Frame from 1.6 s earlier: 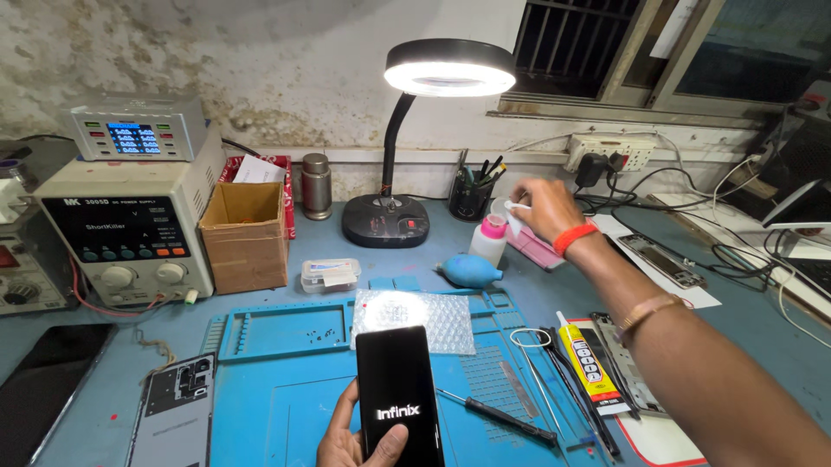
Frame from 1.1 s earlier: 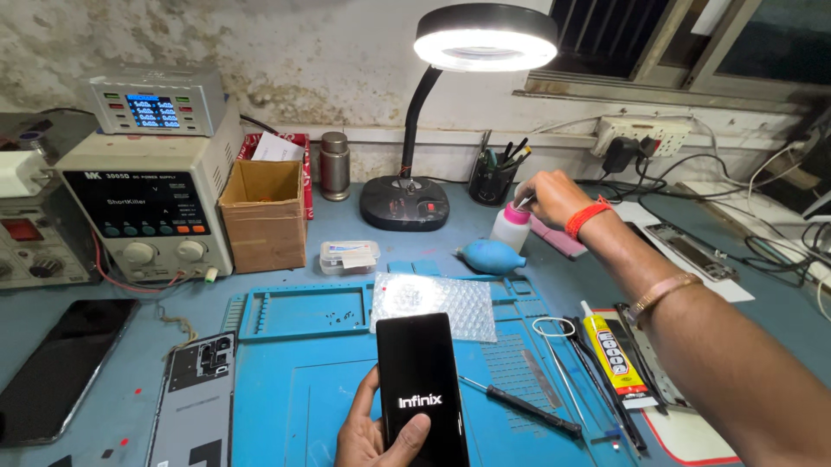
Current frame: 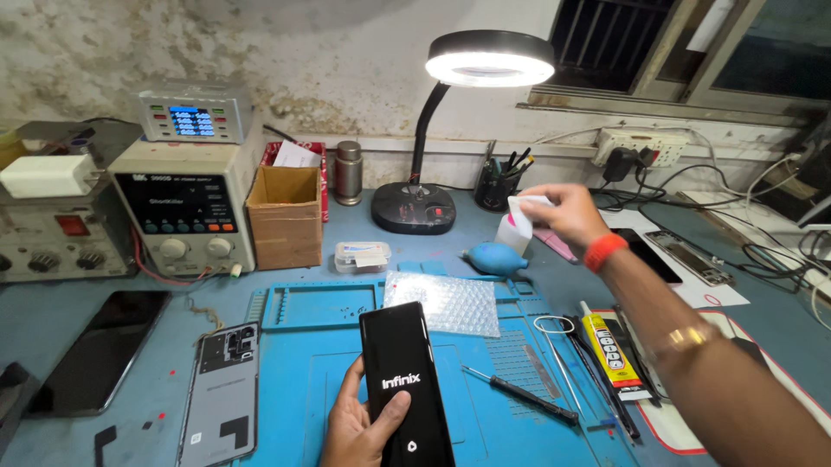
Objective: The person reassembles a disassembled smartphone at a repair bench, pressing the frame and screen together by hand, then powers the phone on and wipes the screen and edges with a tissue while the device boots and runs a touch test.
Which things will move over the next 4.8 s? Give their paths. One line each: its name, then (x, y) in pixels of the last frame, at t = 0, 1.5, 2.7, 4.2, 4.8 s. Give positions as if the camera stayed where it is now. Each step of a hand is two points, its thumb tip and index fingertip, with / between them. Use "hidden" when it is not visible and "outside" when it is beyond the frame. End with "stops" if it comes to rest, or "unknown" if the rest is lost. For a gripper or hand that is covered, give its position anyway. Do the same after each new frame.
Infinix smartphone: (405, 387) (407, 387) (432, 408) (407, 408) (415, 410)
white tissue: (522, 213) (477, 369) (487, 327) hidden hidden
left hand: (405, 393)/(384, 346) (420, 395)/(391, 334) (443, 418)/(421, 345) (398, 373)/(418, 343) (409, 383)/(425, 350)
right hand: (512, 197)/(506, 190) (444, 370)/(445, 364) (441, 328)/(445, 316) (418, 402)/(407, 384) (427, 373)/(421, 357)

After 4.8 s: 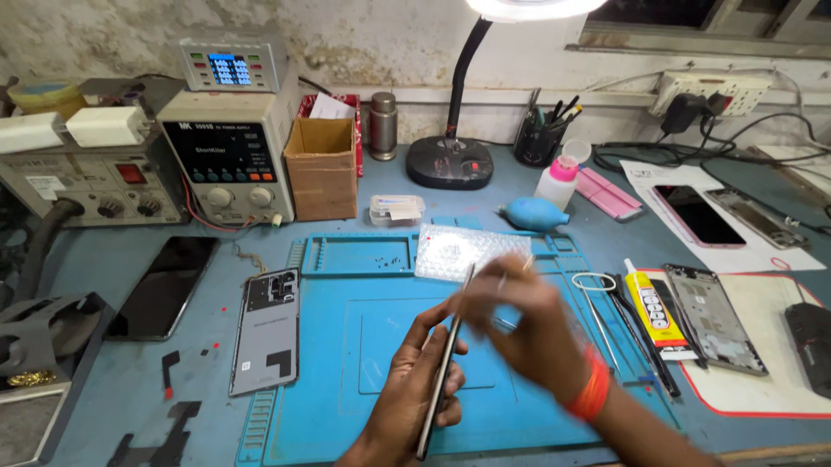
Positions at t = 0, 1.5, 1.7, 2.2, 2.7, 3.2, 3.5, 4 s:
Infinix smartphone: (445, 361) (446, 359) (442, 357) (410, 324) (414, 324) (445, 346) (445, 344) (447, 357)
white tissue: hidden hidden (444, 348) (490, 389) (496, 371) (455, 335) (450, 348) (460, 326)
left hand: (440, 335)/(457, 305) (442, 334)/(455, 302) (435, 327)/(449, 295) (397, 295)/(411, 266) (405, 298)/(419, 271) (437, 319)/(454, 291) (433, 319)/(455, 295) (443, 329)/(460, 301)
right hand: (458, 325)/(452, 309) (452, 360)/(448, 339) (467, 365)/(464, 345) (479, 365)/(485, 356) (490, 342)/(497, 338) (455, 324)/(458, 306) (460, 358)/(440, 333) (475, 333)/(453, 320)

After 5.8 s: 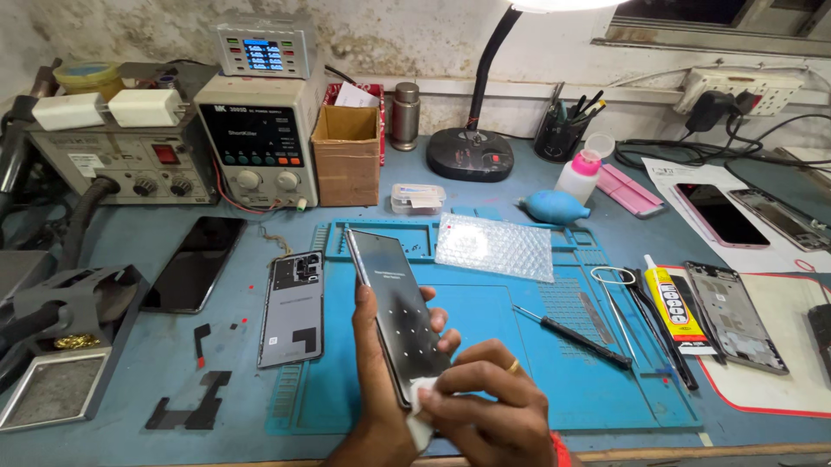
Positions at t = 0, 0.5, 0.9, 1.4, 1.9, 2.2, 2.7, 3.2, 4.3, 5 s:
Infinix smartphone: (396, 318) (395, 317) (405, 293) (411, 286) (401, 281) (422, 297) (421, 302) (444, 320) (448, 329) (456, 338)
white tissue: (421, 409) (405, 417) (457, 363) (459, 372) (460, 372) (466, 337) (470, 384) (489, 319) (454, 312) (446, 268)
left hand: (356, 290)/(422, 298) (361, 294)/(430, 297) (359, 271)/(420, 242) (431, 289)/(414, 254) (424, 286)/(399, 245) (445, 299)/(422, 259) (442, 302)/(423, 266) (464, 327)/(444, 279) (420, 306)/(457, 284) (422, 321)/(456, 292)
right hand: (427, 407)/(433, 394) (407, 435)/(406, 412) (472, 355)/(466, 341) (470, 355)/(475, 346) (461, 352)/(470, 346) (470, 327)/(478, 326) (474, 356)/(482, 353) (493, 313)/(498, 314) (468, 341)/(458, 303) (443, 368)/(464, 257)

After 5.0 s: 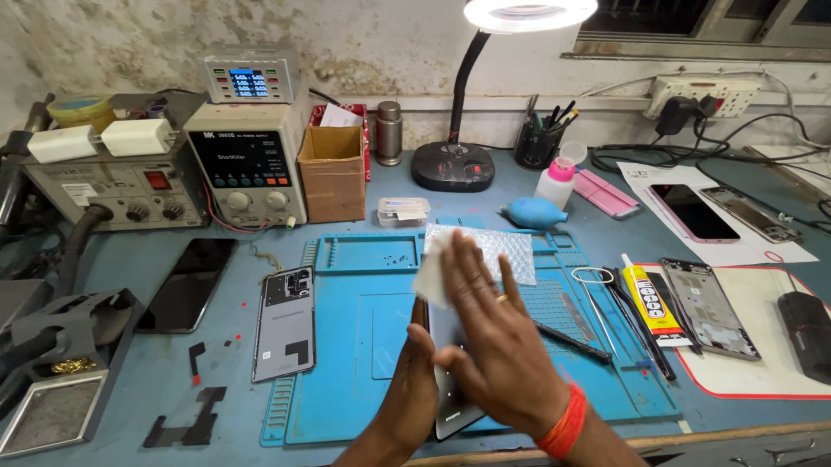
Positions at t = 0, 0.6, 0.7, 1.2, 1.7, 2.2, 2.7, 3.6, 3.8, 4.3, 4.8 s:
Infinix smartphone: (448, 344) (453, 340) (449, 341) (426, 326) (404, 317) (393, 316) (391, 304) (444, 312) (441, 304) (424, 302) (419, 304)
white tissue: (432, 275) (444, 282) (459, 279) (430, 304) (416, 353) (425, 344) (437, 349) (402, 398) (400, 400) (428, 344) (461, 327)
left hand: (413, 328)/(446, 299) (440, 334)/(450, 281) (435, 338)/(441, 284) (384, 299)/(424, 275) (349, 297)/(415, 285) (344, 297)/(414, 284) (343, 283)/(408, 271) (419, 276)/(442, 277) (406, 273)/(474, 297) (377, 276)/(444, 259) (374, 282)/(437, 259)
right hand: (433, 372)/(450, 264) (465, 333)/(456, 256) (458, 316)/(457, 247) (438, 366)/(437, 290) (428, 410)/(434, 348) (432, 435)/(438, 344) (451, 436)/(444, 349) (439, 439)/(410, 406) (446, 440)/(417, 422) (440, 441)/(442, 341) (441, 431)/(458, 330)

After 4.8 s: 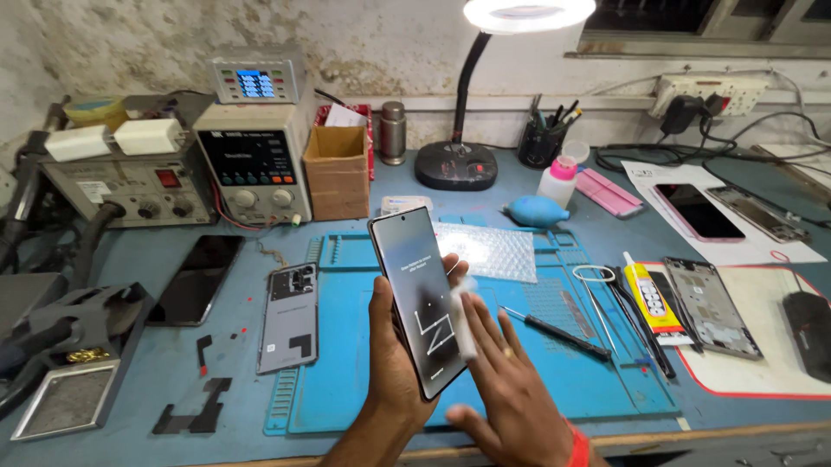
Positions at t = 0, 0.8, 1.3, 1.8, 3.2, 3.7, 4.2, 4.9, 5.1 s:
Infinix smartphone: (421, 301) (457, 321) (472, 344) (458, 318) (456, 334) (424, 328) (391, 323) (406, 315) (437, 273)
white tissue: (462, 324) (475, 259) (478, 274) (480, 265) (445, 340) (442, 389) (438, 367) (491, 360) (539, 338)
left hand: (377, 279)/(439, 257) (428, 301)/(462, 273) (452, 315)/(463, 268) (420, 288)/(437, 268) (442, 300)/(467, 320) (397, 283)/(444, 313) (343, 288)/(392, 286) (353, 301)/(405, 241) (409, 271)/(384, 235)
right hand: (442, 426)/(459, 327) (439, 367)/(475, 253) (483, 318)/(483, 242) (486, 285)/(485, 252) (480, 411)/(437, 347) (452, 444)/(446, 398) (429, 448)/(449, 371) (482, 361)/(475, 336) (501, 345)/(513, 314)

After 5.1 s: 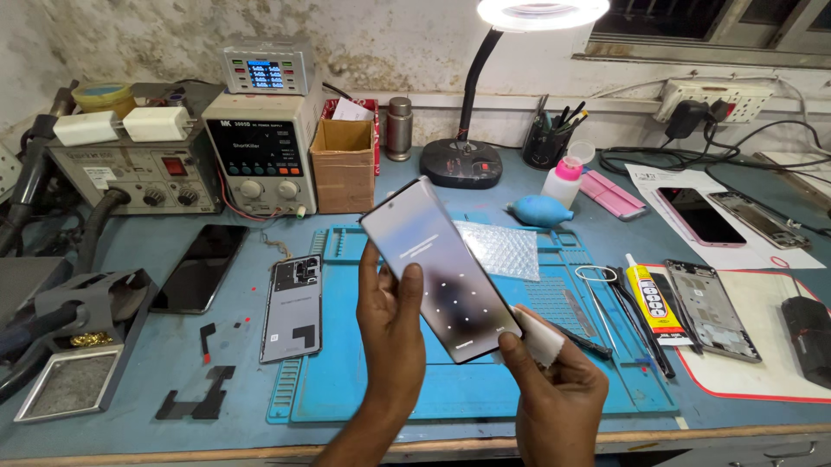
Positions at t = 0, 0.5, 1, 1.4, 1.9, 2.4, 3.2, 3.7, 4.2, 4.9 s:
Infinix smartphone: (440, 270) (443, 293) (445, 298) (465, 313) (426, 294) (421, 298) (413, 282) (411, 293) stops
white tissue: (539, 337) (474, 295) (476, 294) (464, 252) (519, 274) (453, 317) (475, 306) (485, 314) (492, 320) (495, 321)
left hand: (414, 266)/(388, 230) (446, 288)/(399, 244) (451, 283)/(403, 232) (476, 320)/(447, 248) (404, 272)/(395, 263) (399, 282)/(396, 275) (421, 279)/(351, 248) (435, 295)/(329, 267) (443, 298)/(325, 267) (441, 299)/(326, 268)
right hand: (502, 343)/(514, 313) (467, 317)/(481, 255) (457, 324)/(490, 252) (471, 269)/(459, 236) (551, 278)/(549, 255) (456, 383)/(444, 344) (489, 337)/(494, 314) (504, 340)/(514, 319) (511, 345)/(527, 325) (516, 343)/(530, 326)

